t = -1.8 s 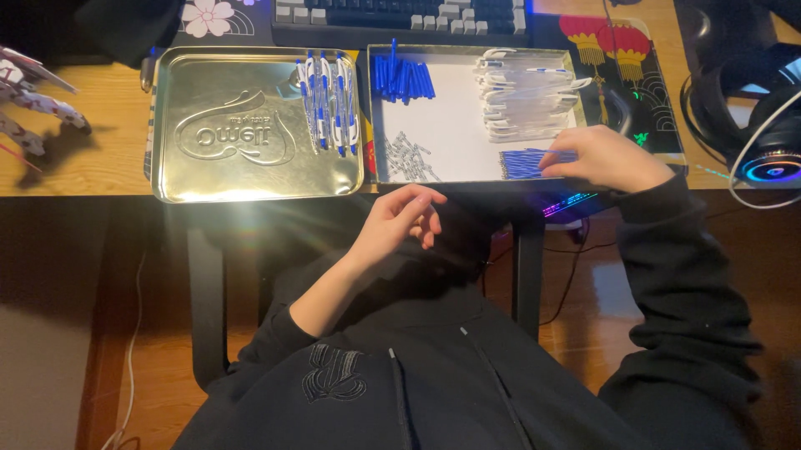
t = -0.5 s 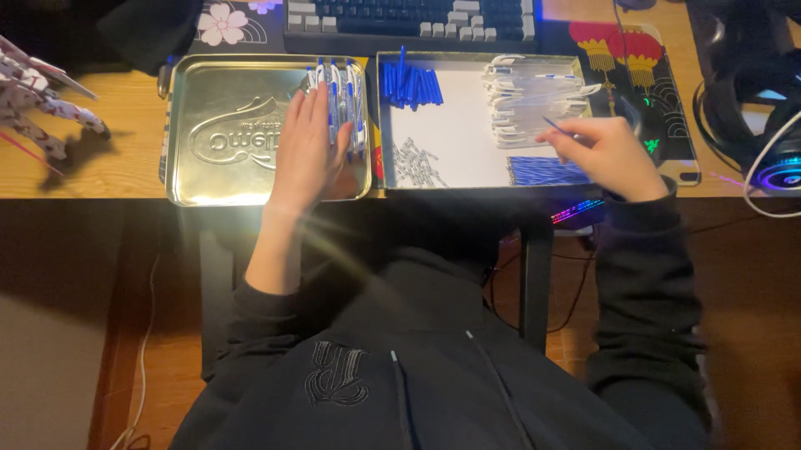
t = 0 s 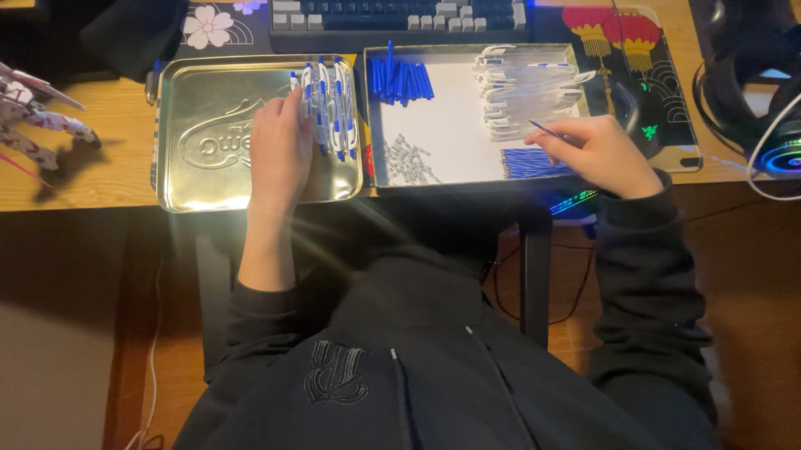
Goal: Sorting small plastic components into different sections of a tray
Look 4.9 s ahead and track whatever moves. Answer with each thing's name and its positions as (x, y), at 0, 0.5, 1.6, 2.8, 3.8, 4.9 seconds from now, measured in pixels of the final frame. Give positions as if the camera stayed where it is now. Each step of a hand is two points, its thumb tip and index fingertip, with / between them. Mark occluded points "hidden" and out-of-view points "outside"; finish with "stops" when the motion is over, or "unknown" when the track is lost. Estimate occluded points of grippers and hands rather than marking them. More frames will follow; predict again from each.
thin blue ink refill: (552, 134) (573, 124) (493, 166) (452, 224) (486, 185) hidden
clear and white pen barrel: (298, 100) (296, 106) (371, 172) (395, 180) (420, 210) (431, 204)
blue plastic pen plunger: (294, 80) (306, 83) (371, 153) (379, 163) (423, 189) (419, 73)
left hand: (306, 120)/(300, 90) (298, 136)/(283, 113) (356, 169)/(384, 172) (398, 183)/(396, 174) (428, 209)/(424, 201) (430, 211)/(435, 205)
right hand: (539, 140)/(526, 139) (552, 127)/(535, 136) (480, 167)/(477, 154) (419, 206)/(412, 195) (461, 184)/(439, 182) (423, 73)/(418, 67)

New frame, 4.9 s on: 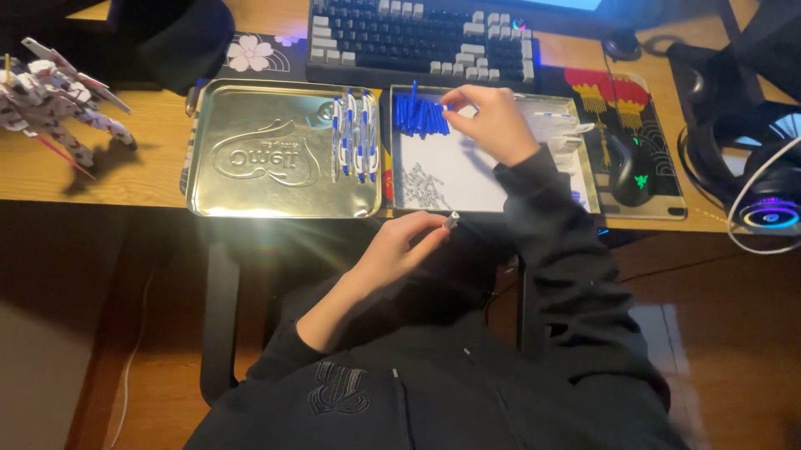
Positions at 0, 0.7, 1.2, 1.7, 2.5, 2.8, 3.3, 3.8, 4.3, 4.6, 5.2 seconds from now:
thin blue ink refill: hidden (467, 99) hidden hidden (593, 104) (741, 69) (610, 88) (554, 96) (573, 80) (552, 77) (559, 88)
clear and white pen barrel: (449, 225) (440, 218) (413, 206) (435, 164) (539, 108) (640, 90) (549, 75) (564, 72) (577, 69) (549, 72) hidden
blue ink refill with spring: hidden hidden hidden (423, 169) (439, 177) (432, 173) stops
left hand: (445, 233)/(449, 228) (436, 227)/(440, 220) (405, 204)/(405, 172) (385, 181)/(387, 173) (411, 200)/(419, 197) stops
right hand: (446, 112)/(441, 106) (444, 115)/(442, 110) (432, 194)/(431, 205) (453, 174)/(445, 179) (535, 121)/(501, 117) (655, 84)/(632, 31) (564, 95)/(562, 87) (543, 108)/(542, 107) (583, 66)/(568, 71) (556, 87)/(554, 87) (546, 92)/(544, 93)

